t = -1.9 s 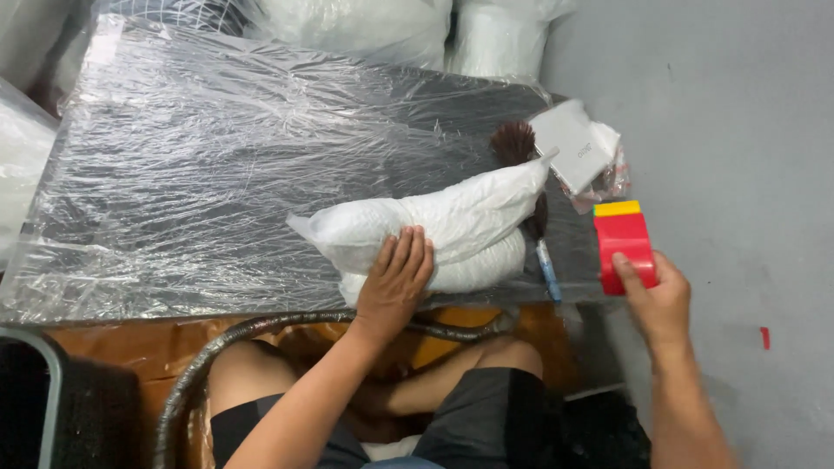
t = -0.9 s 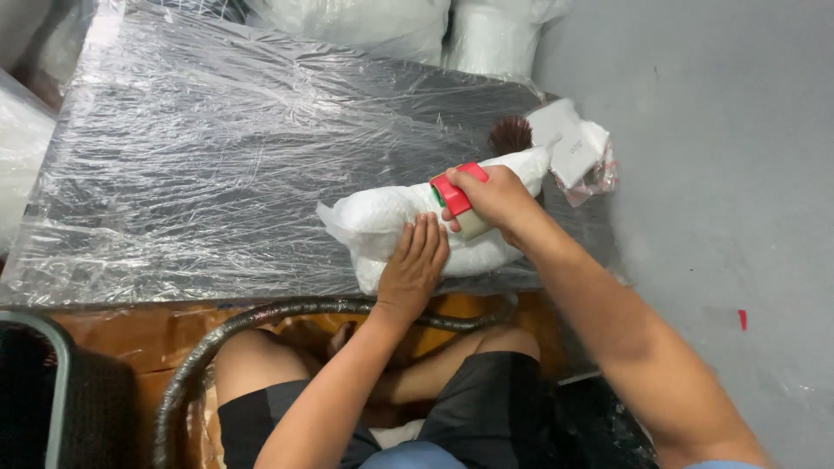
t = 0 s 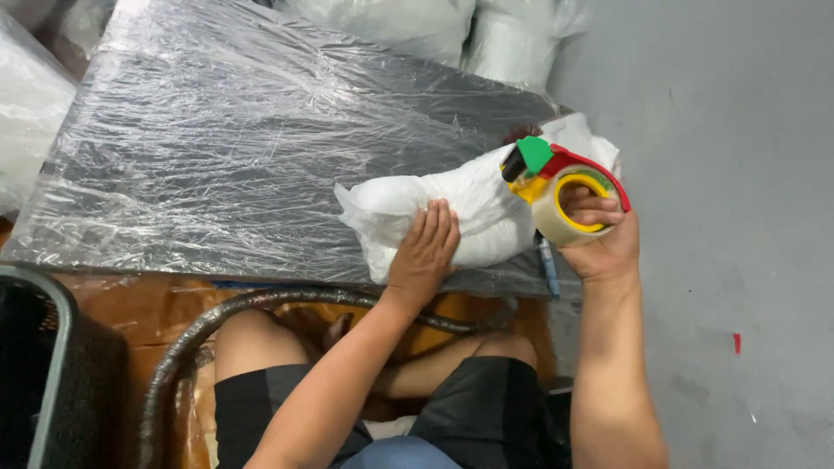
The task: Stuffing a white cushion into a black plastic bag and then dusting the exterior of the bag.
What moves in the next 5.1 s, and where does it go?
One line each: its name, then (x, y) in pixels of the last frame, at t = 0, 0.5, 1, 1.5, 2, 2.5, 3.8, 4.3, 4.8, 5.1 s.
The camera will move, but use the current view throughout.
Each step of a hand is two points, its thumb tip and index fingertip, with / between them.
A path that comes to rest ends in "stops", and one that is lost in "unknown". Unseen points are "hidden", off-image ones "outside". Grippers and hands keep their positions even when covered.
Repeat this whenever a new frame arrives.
red and yellow tape dispenser: (568, 193) (521, 203) (503, 235) (517, 243) (567, 247) (494, 187) (486, 235) (494, 314) (481, 326) (473, 330)
left hand: (452, 264)/(454, 214) (452, 267)/(471, 215) (453, 268)/(477, 227) (458, 263)/(474, 229) (455, 254)/(473, 223) (454, 254)/(474, 229) (449, 259)/(447, 210) (446, 260)/(441, 204) (445, 266)/(449, 201) (440, 271)/(451, 208)
right hand: (602, 186)/(593, 185) (568, 182)/(548, 203) (542, 226)/(521, 237) (568, 222)/(547, 262) (611, 219)/(596, 240) (517, 147)/(514, 170) (480, 229)/(479, 246) (500, 323)/(492, 319) (489, 333)/(481, 326) (481, 340)/(474, 333)

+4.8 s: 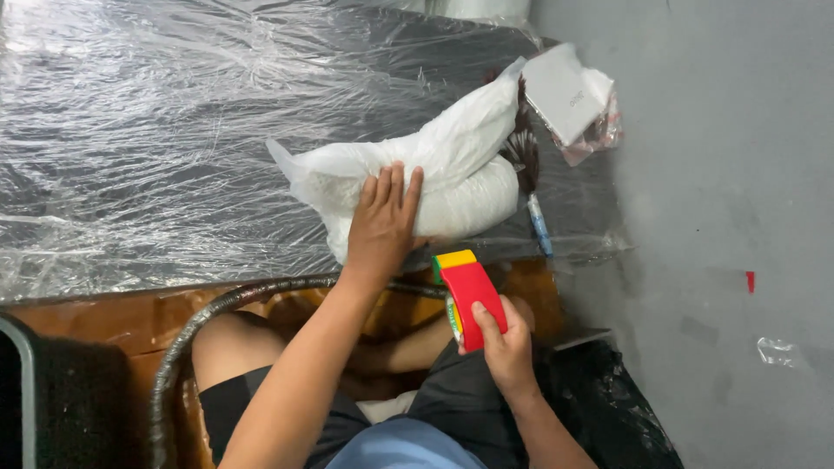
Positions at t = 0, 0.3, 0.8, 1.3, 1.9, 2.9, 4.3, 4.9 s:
white rolled cushion in clear plastic: (420, 180) (424, 179) (420, 179) (423, 184) (417, 192) (404, 189) (433, 165) (419, 173)
red and yellow tape dispenser: (470, 300) (463, 304) (455, 306) (431, 336) (606, 215) (572, 213) stops
black plastic bag: (606, 404) (606, 404) (606, 404) (606, 404) (606, 404) (606, 404) (606, 404) (598, 438)
left hand: (425, 240)/(415, 168) (420, 246)/(419, 177) (450, 252)/(418, 179) (445, 244)/(425, 194) (442, 248)/(421, 192) (436, 249)/(414, 189) (443, 237)/(428, 158) (416, 191)/(400, 149)
right hand: (477, 309)/(470, 301) (470, 317)/(463, 309) (458, 321)/(457, 321) (442, 329)/(431, 333) (589, 217)/(604, 229) (371, 126)/(398, 147) (552, 349)/(554, 343) (616, 436)/(618, 432)

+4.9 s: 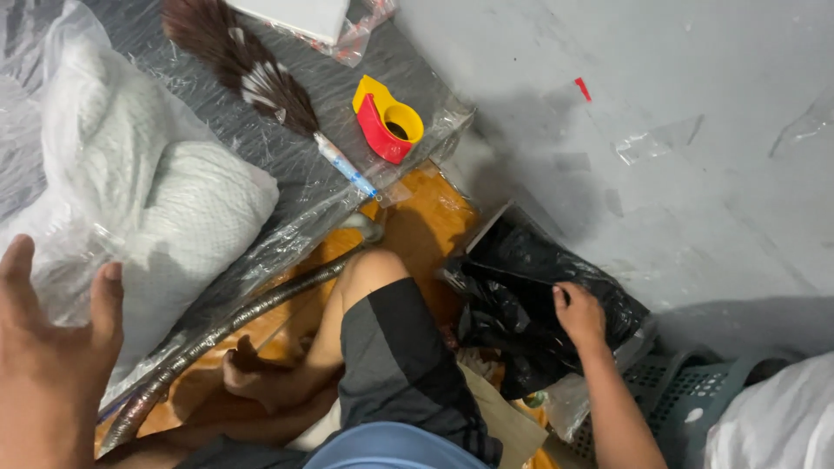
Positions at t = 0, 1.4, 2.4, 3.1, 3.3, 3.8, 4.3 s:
white rolled cushion in clear plastic: (130, 195) (130, 195) (130, 195) (130, 195) (147, 220) (139, 222) (331, 248)
black plastic bag: (541, 306) hidden outside outside outside outside outside
left hand: (104, 268)/(14, 250) outside outside outside outside outside outside
right hand: (558, 291)/(560, 286) (207, 318)/(171, 293) outside (96, 345)/(181, 319) (48, 311)/(150, 298) (90, 266)/(184, 244) (372, 290)/(368, 258)

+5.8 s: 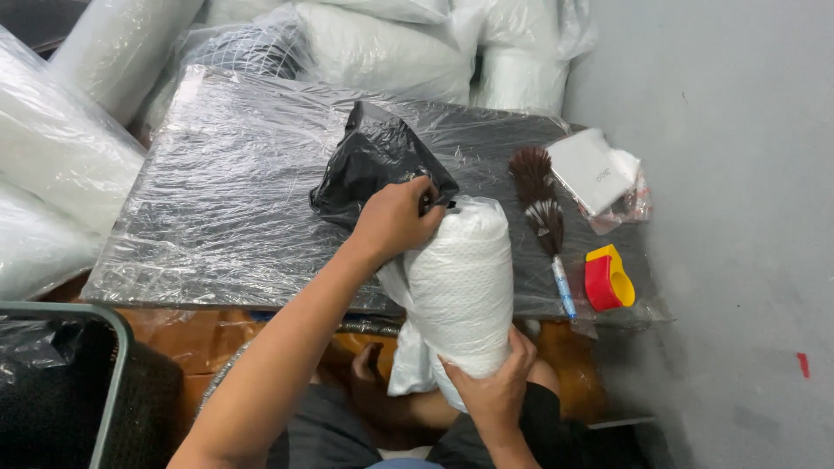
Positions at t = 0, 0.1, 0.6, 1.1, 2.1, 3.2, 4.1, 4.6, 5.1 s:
white rolled cushion in clear plastic: (459, 293) (450, 289) (430, 289) (435, 285) (432, 281) (383, 311) (392, 303) (419, 302) (429, 305)
black plastic bag: (375, 163) (369, 159) (327, 178) (322, 183) (310, 163) (314, 165) (293, 153) (346, 162) (348, 177)
left hand: (438, 210)/(428, 202) (434, 207)/(422, 204) (402, 206)/(401, 200) (406, 209)/(395, 191) (346, 203)/(342, 194) (367, 205)/(374, 189) (352, 220)/(362, 206) (390, 223)/(388, 210) (386, 226)/(393, 230)
right hand: (444, 361)/(509, 328) (442, 360)/(503, 326) (423, 360)/(443, 300) (398, 340)/(451, 274) (457, 282)/(488, 219) (442, 367)/(457, 264) (402, 322)/(433, 218) (409, 312)/(448, 225) (402, 306)/(438, 235)

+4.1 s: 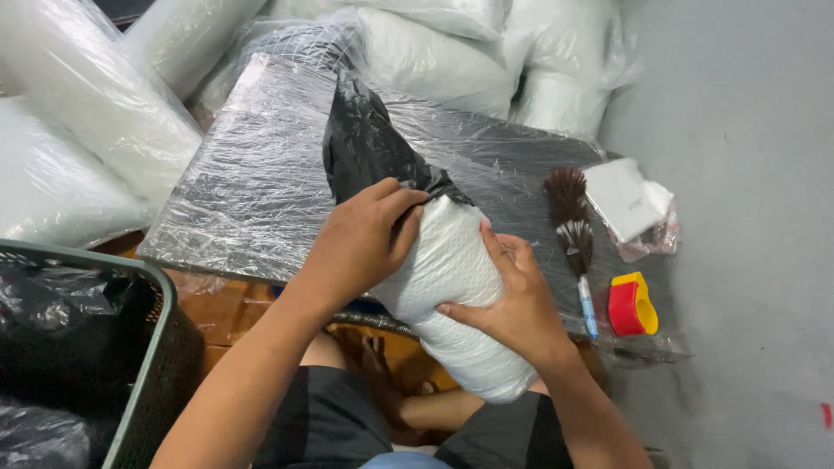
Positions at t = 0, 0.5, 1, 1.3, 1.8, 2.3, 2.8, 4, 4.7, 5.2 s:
white rolled cushion in clear plastic: (453, 293) (465, 300) (467, 309) (469, 310) (470, 315) (478, 310) (483, 302) (488, 304) (497, 309) (507, 313)
black plastic bag: (371, 146) (406, 162) (405, 176) (410, 174) (425, 176) (432, 176) (433, 174) (441, 173) (440, 189) (428, 192)
left hand: (416, 214)/(424, 203) (439, 224)/(438, 212) (433, 227)/(440, 231) (439, 227)/(444, 232) (439, 226)/(438, 224) (444, 231)/(452, 218) (459, 221)/(461, 205) (450, 216)/(451, 216) (484, 243)/(481, 245) (481, 237)/(479, 238)
right hand: (442, 318)/(482, 224) (447, 310)/(491, 233) (437, 305)/(476, 242) (462, 217)/(463, 214) (447, 273)/(476, 234) (474, 260)/(486, 223) (465, 229)/(495, 204) (480, 227)/(504, 224) (492, 247)/(506, 222) (498, 243)/(505, 222)

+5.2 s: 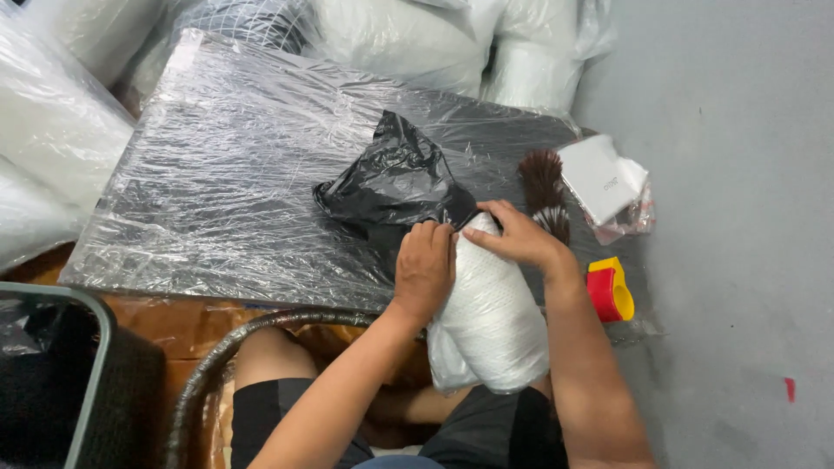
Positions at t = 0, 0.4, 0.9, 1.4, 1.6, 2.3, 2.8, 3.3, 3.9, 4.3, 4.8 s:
white rolled cushion in clear plastic: (485, 306) (477, 313) (471, 320) (457, 311) (449, 287) (437, 297) (434, 305) (442, 291) (415, 320) (403, 330) (388, 335)
black plastic bag: (395, 182) (388, 187) (405, 205) (419, 184) (434, 158) (437, 181) (433, 194) (439, 183) (404, 201) (394, 210) (372, 218)
left hand: (455, 232)/(452, 233) (444, 251)/(440, 253) (448, 304)/(404, 278) (441, 272)/(390, 260) (441, 239)/(391, 223) (435, 276)/(399, 243) (429, 282)/(390, 271) (407, 276)/(394, 270) (414, 304)/(361, 252) (389, 307)/(350, 275) (368, 331)/(317, 282)
right hand: (472, 235)/(480, 209) (470, 246)/(472, 218) (485, 256)/(483, 239) (472, 270)/(488, 240) (486, 241)/(496, 236) (470, 269)/(486, 241) (489, 268)/(512, 245) (477, 246)/(499, 228) (433, 293)/(452, 259) (417, 295)/(441, 289) (420, 331)/(433, 271)

